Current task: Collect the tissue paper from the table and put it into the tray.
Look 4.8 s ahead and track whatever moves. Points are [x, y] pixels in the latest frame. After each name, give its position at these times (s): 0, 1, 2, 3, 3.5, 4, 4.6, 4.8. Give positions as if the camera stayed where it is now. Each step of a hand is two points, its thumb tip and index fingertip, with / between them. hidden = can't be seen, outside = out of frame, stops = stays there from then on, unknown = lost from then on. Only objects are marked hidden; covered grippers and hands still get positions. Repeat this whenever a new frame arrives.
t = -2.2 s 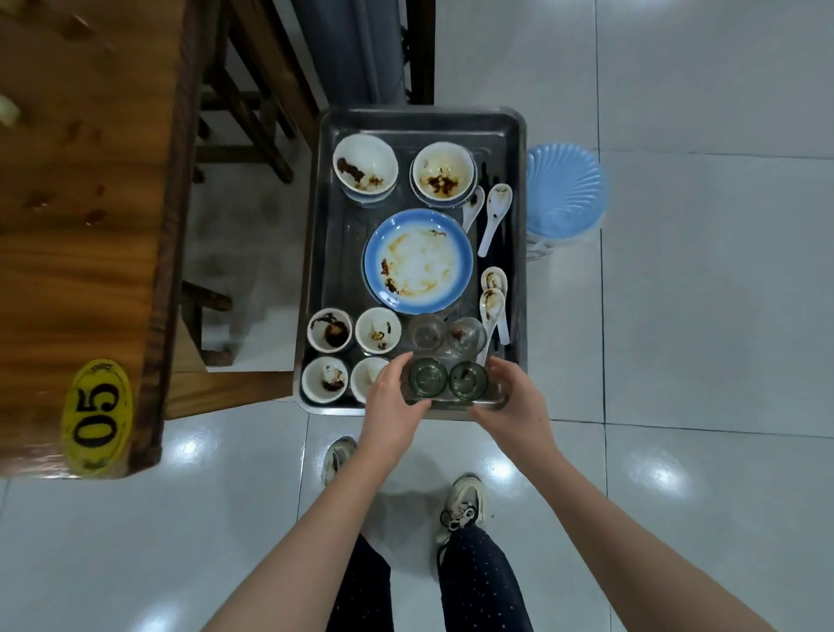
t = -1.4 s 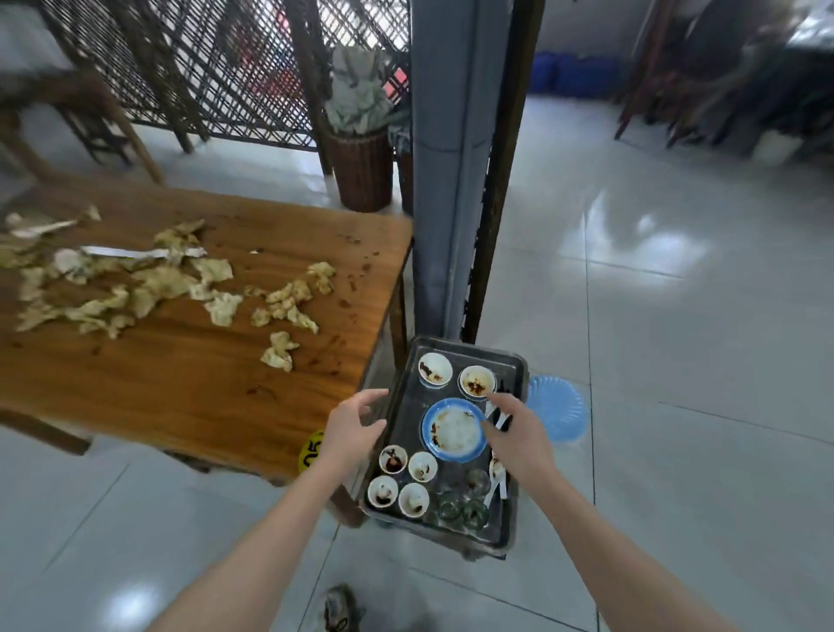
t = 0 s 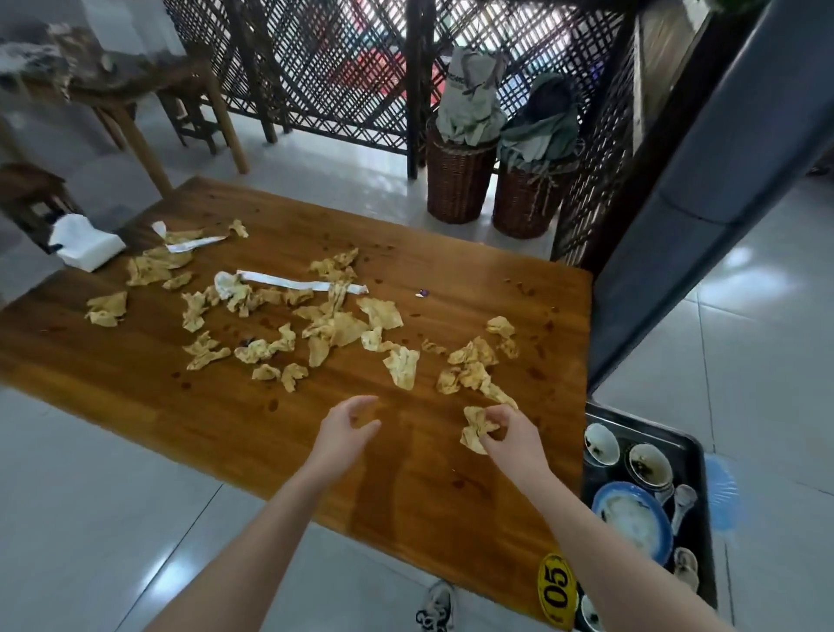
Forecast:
crumpled brown tissue wad: [477, 429] [481, 380] [486, 373] [522, 395] [557, 420] [563, 438] [616, 481] [659, 515]
crumpled brown tissue wad: [473, 354] [473, 354] [473, 354] [473, 354] [481, 370] [477, 368] [558, 398] [600, 434]
left hand: [378, 418]/[376, 393] [374, 359]/[381, 344] [377, 348]/[383, 336] [454, 354]/[465, 327] [462, 366]/[515, 340] [468, 354]/[490, 350] [568, 389]/[580, 374] [619, 429]/[629, 411]
right hand: [480, 437]/[482, 411] [479, 374]/[484, 358] [476, 362]/[474, 344] [509, 382]/[515, 362] [547, 400]/[554, 379] [551, 413]/[559, 394] [614, 462]/[622, 444] [664, 499]/[674, 477]

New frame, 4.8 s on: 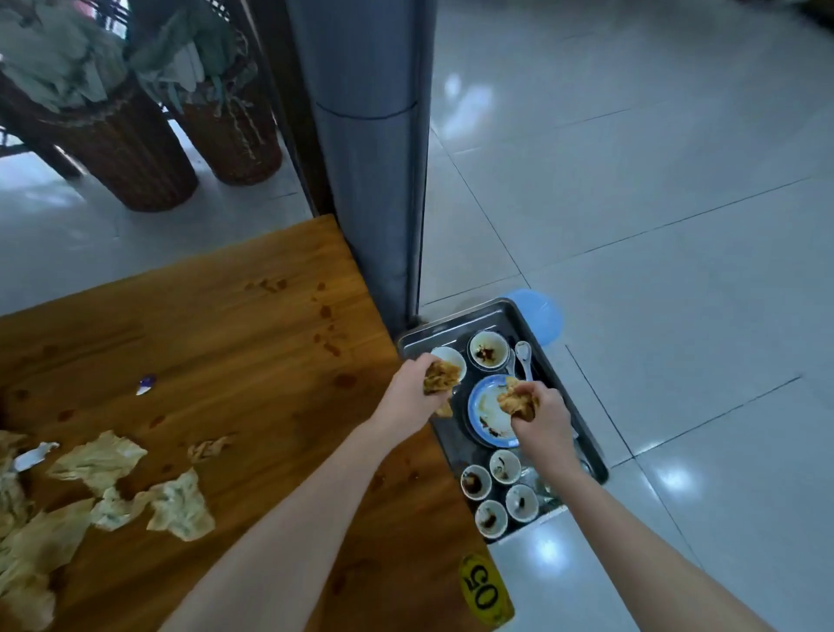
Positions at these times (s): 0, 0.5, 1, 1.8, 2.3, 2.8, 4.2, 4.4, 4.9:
crumpled brown tissue wad: [440, 378] [490, 400] stops
pale yellow tissue wad: [180, 506] [180, 506] [180, 506] [180, 506] [193, 499] [127, 495] [232, 458] [264, 449] [399, 425]
large yellow tissue wad: [35, 554] [35, 554] [35, 554] [35, 554] [48, 537] [38, 556] [115, 542] [137, 519] [279, 454]
left hand: [448, 392]/[446, 365] [514, 395]/[503, 351] [442, 397]/[436, 362] [174, 494]/[171, 458] [49, 550]/[47, 514] outside [45, 569]/[70, 540] [76, 545]/[96, 516] [250, 461]/[262, 449]
right hand: [517, 420]/[512, 393] [554, 405]/[556, 377] [507, 408]/[500, 377] [252, 475]/[248, 433] [189, 520]/[199, 441] [135, 493]/[111, 475] [201, 497]/[179, 483] [234, 489]/[210, 478] [387, 463]/[369, 448]

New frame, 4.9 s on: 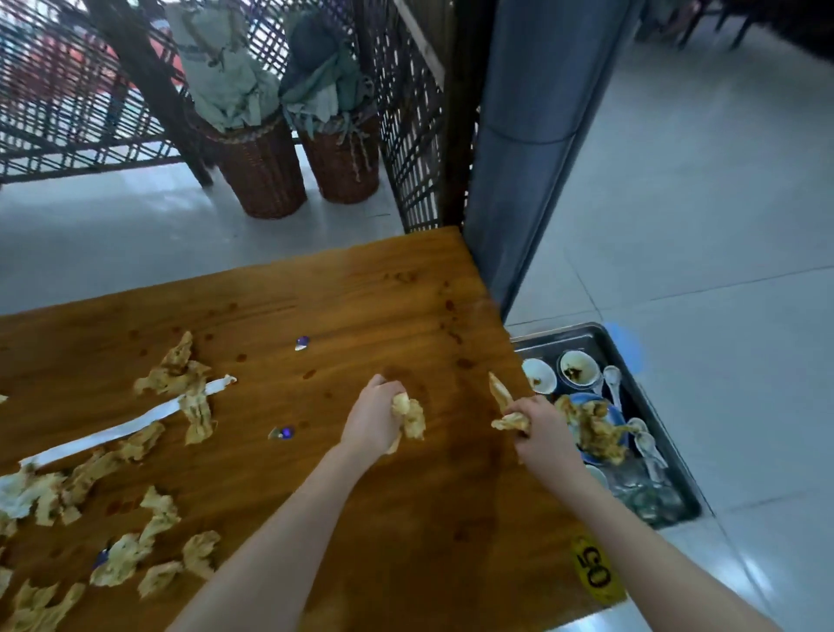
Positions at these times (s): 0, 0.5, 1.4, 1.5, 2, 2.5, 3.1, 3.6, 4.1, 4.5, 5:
pale yellow tissue wad: [509, 413] [617, 428] [609, 424] [609, 424] [609, 424] [609, 424] [609, 424] hidden hidden hidden hidden
large yellow tissue wad: [408, 417] [529, 400] [601, 448] [601, 448] [601, 448] [601, 448] [601, 448] hidden hidden hidden hidden
small blue wrapper: [301, 343] [301, 343] [301, 343] [301, 343] [301, 343] [301, 343] [301, 343] [301, 343] [304, 339] [317, 342] [293, 366]
left hand: [398, 411]/[414, 401] [536, 382]/[551, 384] [635, 418]/[624, 355] [632, 418]/[623, 356] [568, 404]/[558, 353] [406, 430]/[392, 375] [242, 463]/[236, 423] [207, 460]/[200, 429] [207, 448]/[197, 419] [200, 451]/[189, 423] [182, 486]/[168, 457]
right hand: [517, 434]/[501, 418] [647, 445]/[632, 423] [679, 427]/[684, 391] [683, 429]/[687, 392] [625, 427]/[623, 389] [487, 422]/[482, 379] [317, 438]/[305, 404] [276, 432]/[256, 422] [301, 342]/[287, 327] [302, 349]/[308, 334] [295, 363]/[283, 359]

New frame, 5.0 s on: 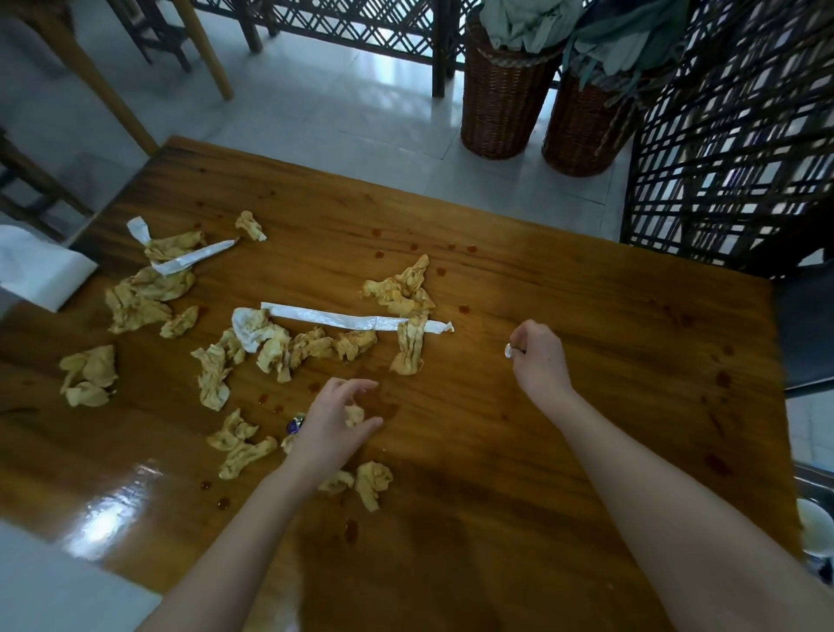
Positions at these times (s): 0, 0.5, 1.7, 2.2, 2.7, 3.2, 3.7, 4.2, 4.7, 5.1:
small blue wrapper: [511, 351] hidden hidden hidden [444, 376] [486, 469] [537, 523] [585, 566] [707, 618] hidden
twisted brown tissue bunch: [400, 289] [400, 289] [403, 291] [411, 312] [443, 349] [484, 430] [527, 471] [570, 498] [665, 537] [782, 596]
crumpled yellow tissue bunch: [332, 430] [332, 430] [332, 430] [332, 430] [332, 430] [345, 442] [381, 451] [431, 450] [542, 429] [662, 483]
left hand: [382, 418]/[379, 382] [314, 463]/[306, 424] [277, 366]/[279, 337] [276, 363]/[281, 333] [320, 424]/[329, 379] [373, 506]/[358, 416] [364, 482]/[378, 453] [407, 482]/[429, 469] [542, 466]/[567, 445] [712, 537]/[733, 520]
right hand: [517, 349]/[509, 340] [422, 377]/[413, 361] [397, 308]/[401, 275] [418, 328]/[407, 293] [443, 376]/[434, 336] [484, 472]/[479, 427] [532, 527]/[530, 477] [581, 573]/[581, 518] [714, 628]/[723, 572] outside

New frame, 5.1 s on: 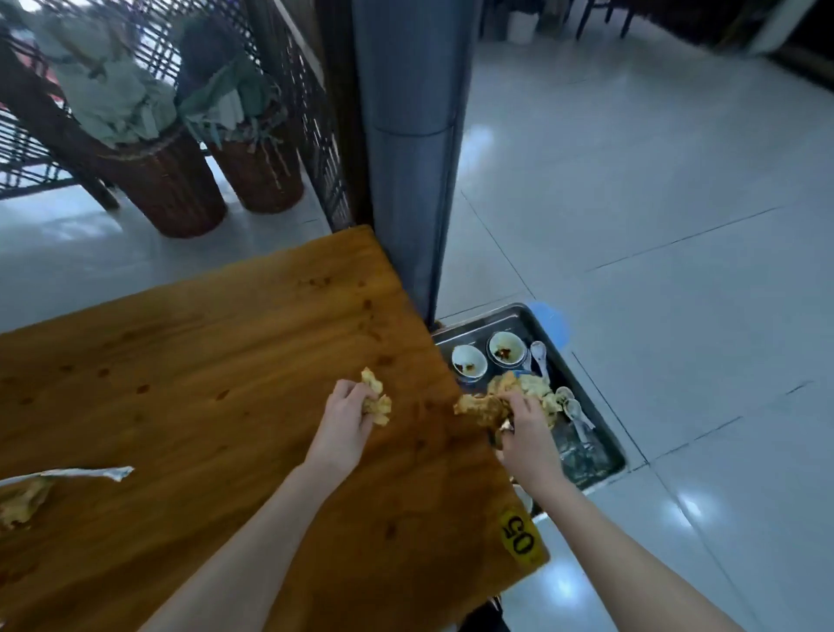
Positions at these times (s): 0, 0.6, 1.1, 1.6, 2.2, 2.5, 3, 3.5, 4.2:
twisted brown tissue bunch: [486, 405] [540, 377] [528, 382] [528, 382] [528, 382] [528, 382] [528, 382] hidden hidden
crumpled yellow tissue bunch: [375, 397] [484, 385] [514, 380] [512, 397] [512, 397] [512, 397] [512, 397] hidden hidden
left hand: [371, 413]/[377, 392] [507, 373]/[508, 360] [540, 363]/[539, 348] [528, 373]/[519, 346] [406, 407]/[403, 380] [303, 456]/[299, 423] [137, 544]/[129, 510] outside outside
right hand: [511, 431]/[496, 395] [583, 373]/[566, 349] [572, 381]/[571, 350] [580, 380]/[578, 352] [505, 393]/[498, 360] [411, 419]/[403, 383] [257, 469]/[236, 434] [154, 538]/[123, 512] outside

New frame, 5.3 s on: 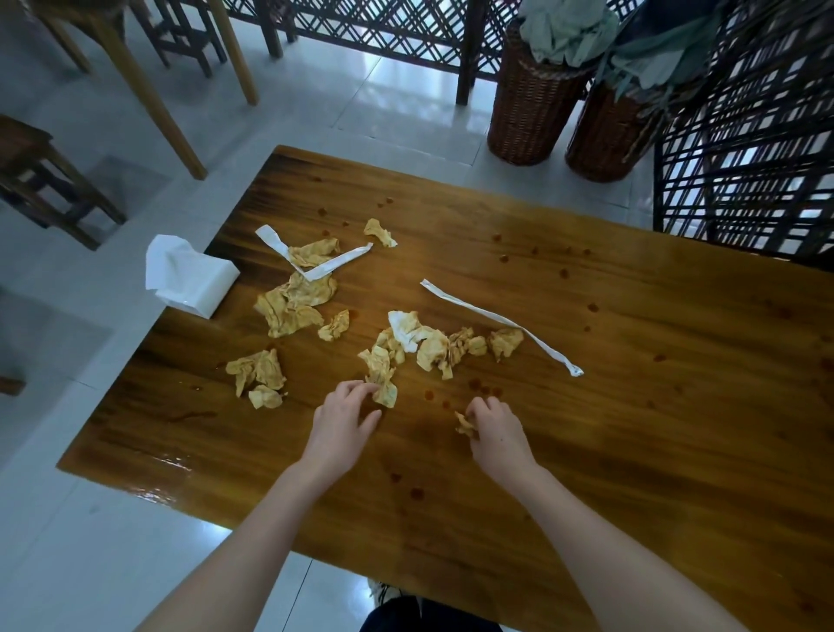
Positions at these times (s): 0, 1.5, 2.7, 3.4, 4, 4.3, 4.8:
small brown tissue bunch: [465, 424] [488, 336] [533, 394] [576, 445] [693, 510] outside outside
long white paper strip: [503, 319] [495, 306] [564, 366] [614, 424] [736, 490] outside outside
yellow and white tissue bunch: [400, 345] [400, 345] [399, 348] [418, 342] [526, 380] [660, 443] outside
left hand: [378, 406]/[377, 381] [375, 383]/[374, 363] [392, 394]/[387, 352] [426, 353]/[428, 330] [524, 404]/[544, 386] [678, 480]/[690, 464] outside
right hand: [475, 433]/[464, 415] [497, 339]/[489, 315] [541, 406]/[538, 376] [579, 458]/[582, 427] [705, 527]/[701, 493] outside outside

